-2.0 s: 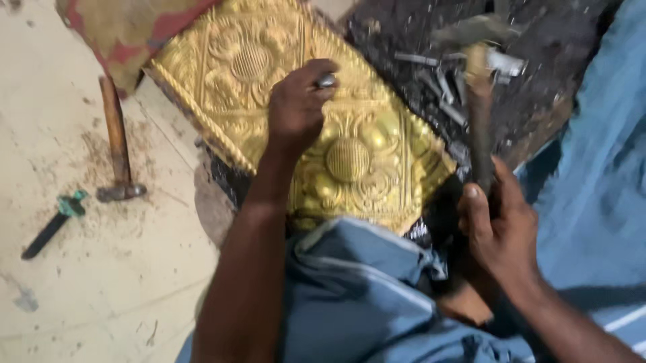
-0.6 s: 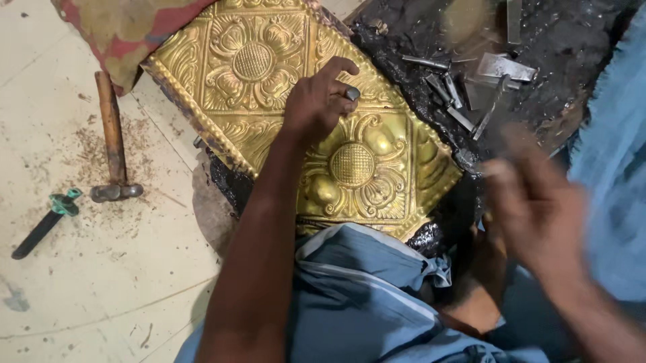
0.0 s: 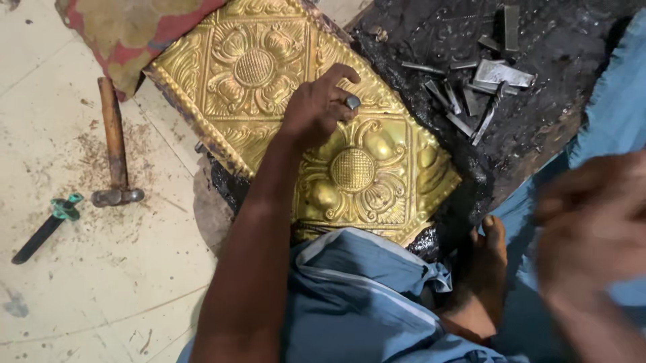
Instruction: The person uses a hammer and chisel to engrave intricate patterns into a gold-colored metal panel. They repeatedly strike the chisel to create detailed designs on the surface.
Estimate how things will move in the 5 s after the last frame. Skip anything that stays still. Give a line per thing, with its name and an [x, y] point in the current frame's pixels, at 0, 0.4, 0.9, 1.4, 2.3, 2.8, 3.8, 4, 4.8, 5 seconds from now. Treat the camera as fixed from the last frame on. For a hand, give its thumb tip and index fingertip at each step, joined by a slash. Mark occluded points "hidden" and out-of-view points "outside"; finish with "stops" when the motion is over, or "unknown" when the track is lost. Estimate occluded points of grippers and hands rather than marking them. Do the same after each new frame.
long dark-handled hammer: [538, 113] [572, 115] [481, 134] [462, 126] [622, 170] [424, 156] [634, 145] [436, 151] [436, 150] [608, 114]
thick round-headed steel punch: [351, 103] [351, 102] [341, 101] [349, 109] [349, 125] [350, 127] [352, 140] [356, 140] [355, 139] [353, 129]
left hand: [345, 107]/[355, 84] [344, 102]/[357, 82] [348, 105]/[350, 93] [352, 105]/[357, 110] [347, 111]/[350, 106] [352, 123]/[350, 101] [350, 135]/[349, 110] [353, 125]/[350, 103] [351, 124]/[356, 98] [349, 123]/[351, 96]
right hand: [554, 159]/[533, 184] [496, 188]/[495, 180] [483, 207]/[489, 183] [472, 189]/[482, 152] [495, 201]/[517, 155] [500, 198]/[522, 149] [542, 192]/[544, 172] [472, 207]/[477, 173] [466, 198]/[474, 164] [532, 191]/[545, 163]

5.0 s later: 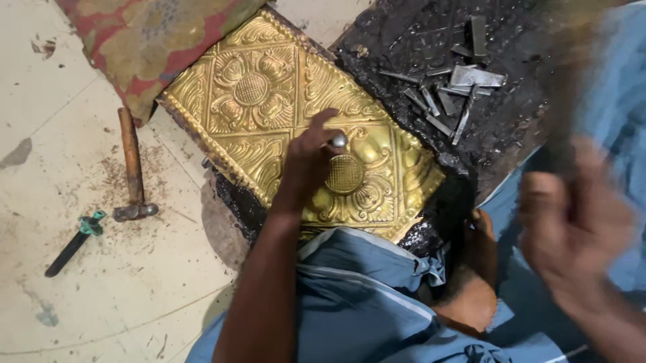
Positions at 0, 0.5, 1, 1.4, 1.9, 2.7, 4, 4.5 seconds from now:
long dark-handled hammer: [565, 111] [602, 158] [458, 143] [451, 139] [443, 136] [421, 160] [455, 213] [443, 216]
thick round-headed steel punch: [338, 141] [339, 144] [329, 122] [343, 132] [342, 143] [337, 145] hidden [276, 227]
left hand: [335, 136]/[333, 111] [336, 142]/[341, 121] [328, 128]/[320, 99] [331, 127]/[339, 104] [338, 134]/[342, 110] [333, 131]/[336, 104] [339, 262]/[347, 238] [276, 178]/[266, 173]
right hand: [505, 188]/[515, 161] [505, 193]/[515, 169] [472, 208]/[480, 174] [440, 208]/[443, 172] [461, 192]/[472, 161] [447, 212]/[453, 181] [476, 267]/[473, 232] [458, 151]/[465, 142]

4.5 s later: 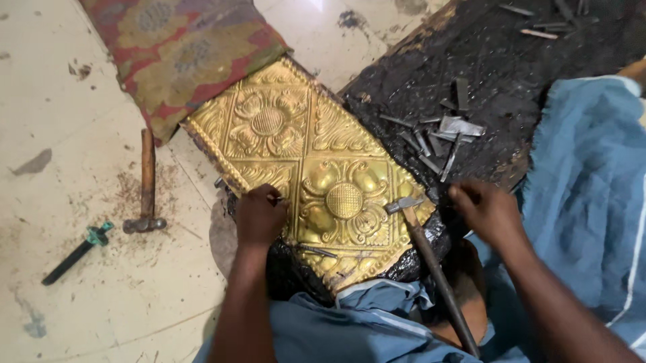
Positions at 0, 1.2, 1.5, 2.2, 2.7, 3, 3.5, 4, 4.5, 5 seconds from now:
long dark-handled hammer: [432, 264] [432, 264] [432, 264] [432, 264] [432, 264] [432, 264] [432, 264] [440, 236] [410, 175] [379, 159]
thin dark steel chisel: hidden hidden hidden hidden hidden [381, 148] [306, 170] [286, 142] [305, 150] [311, 157]
long twisted steel drill bit: [450, 158] [437, 185] [439, 179] [437, 151] [435, 126] [434, 109] stops
left hand: [288, 200]/[279, 195] [298, 213]/[290, 190] [307, 212]/[291, 189] [302, 206]/[290, 208] [302, 176]/[297, 175] [328, 167]/[339, 167] [308, 165]/[308, 161] [296, 145]/[293, 139] [310, 160]/[310, 159] [311, 161]/[314, 160]
right hand: [451, 189]/[456, 183] [447, 203]/[440, 209] [443, 197]/[442, 203] [462, 110]/[466, 102] [431, 118]/[421, 113] [378, 147]/[382, 141] [408, 222]/[414, 198] [455, 269]/[462, 271] [416, 231]/[422, 187] [407, 222]/[409, 179]

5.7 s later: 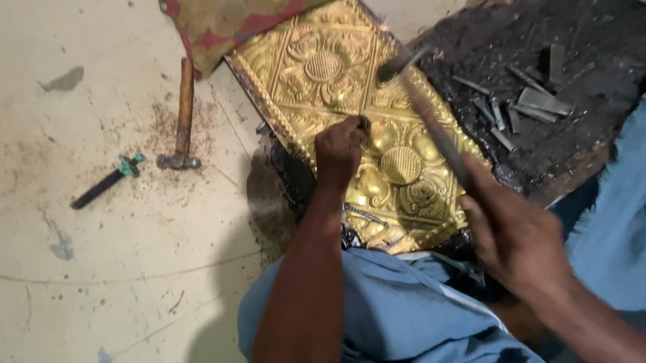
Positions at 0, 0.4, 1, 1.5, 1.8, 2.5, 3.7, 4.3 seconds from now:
long dark-handled hammer: [440, 136] [474, 126] [457, 122] [412, 140] [413, 141] [419, 137] [454, 154] [491, 112]
left hand: [358, 125]/[363, 119] [354, 135]/[361, 131] [355, 133]/[360, 126] [353, 129]/[357, 128] [356, 131]/[355, 130] [358, 129]/[355, 128] [360, 129]/[362, 131] [354, 131]/[356, 135]
right hand: [464, 205]/[470, 159] [478, 200]/[503, 155] [474, 197]/[487, 151] [452, 209]/[449, 163] [445, 200]/[439, 150] [452, 201]/[441, 151] [474, 221]/[488, 177] [472, 179]/[482, 134]

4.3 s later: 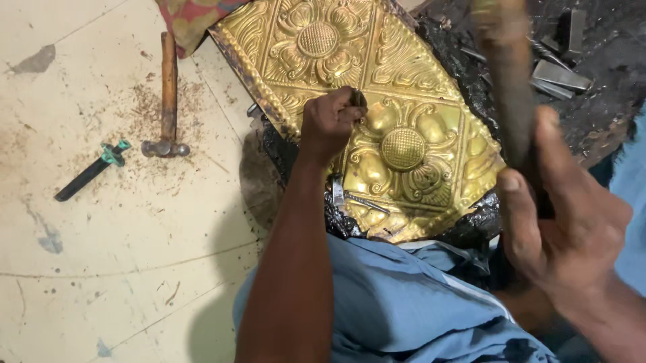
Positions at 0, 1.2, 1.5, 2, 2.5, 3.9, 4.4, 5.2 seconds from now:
long dark-handled hammer: [515, 91] [430, 107] [429, 115] [549, 83] [429, 120] [453, 117] [485, 143] [488, 121]
thin dark steel chisel: [356, 99] [355, 98] [356, 98] [360, 101] [359, 104] [360, 100] [374, 102] [369, 102]
left hand: [352, 108]/[355, 113] [356, 105]/[360, 111] [359, 106]/[362, 108] [364, 115]/[361, 116] [359, 105]/[360, 115] [368, 102]/[364, 104] [376, 115]/[372, 117] [369, 116]/[368, 118]
right hand: [484, 166]/[499, 114] [475, 182]/[472, 134] [470, 181]/[463, 136] [519, 158]/[535, 102] [474, 184]/[463, 142] [482, 187]/[487, 142] [497, 217]/[511, 177] [506, 188]/[502, 156]

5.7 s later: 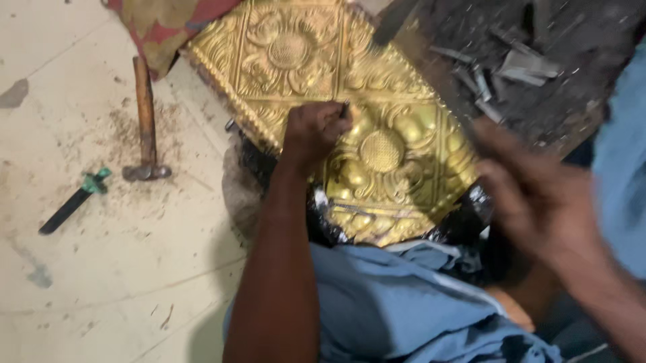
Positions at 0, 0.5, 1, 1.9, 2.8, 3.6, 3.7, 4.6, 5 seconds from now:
long dark-handled hammer: [449, 96] [604, 93] [427, 127] [612, 108] [458, 118] [578, 117] [465, 131] [534, 119] [607, 142]
thin dark steel chisel: [343, 110] [346, 110] [348, 111] [353, 116] [359, 114] [363, 111] stops
left hand: [344, 116]/[342, 110] [348, 123]/[345, 121] [357, 119]/[350, 118] [361, 118]/[345, 130] [371, 122]/[357, 117] [372, 127]/[354, 117] [375, 124]/[356, 111] [369, 127]/[361, 119] [364, 128]/[356, 120]
right hand: [482, 170]/[487, 127] [480, 188]/[481, 153] [471, 191]/[472, 160] [526, 188]/[548, 153] [481, 195]/[494, 161] [513, 185]/[536, 149] [507, 188]/[530, 155] [518, 203]/[537, 153] [545, 191]/[544, 169]

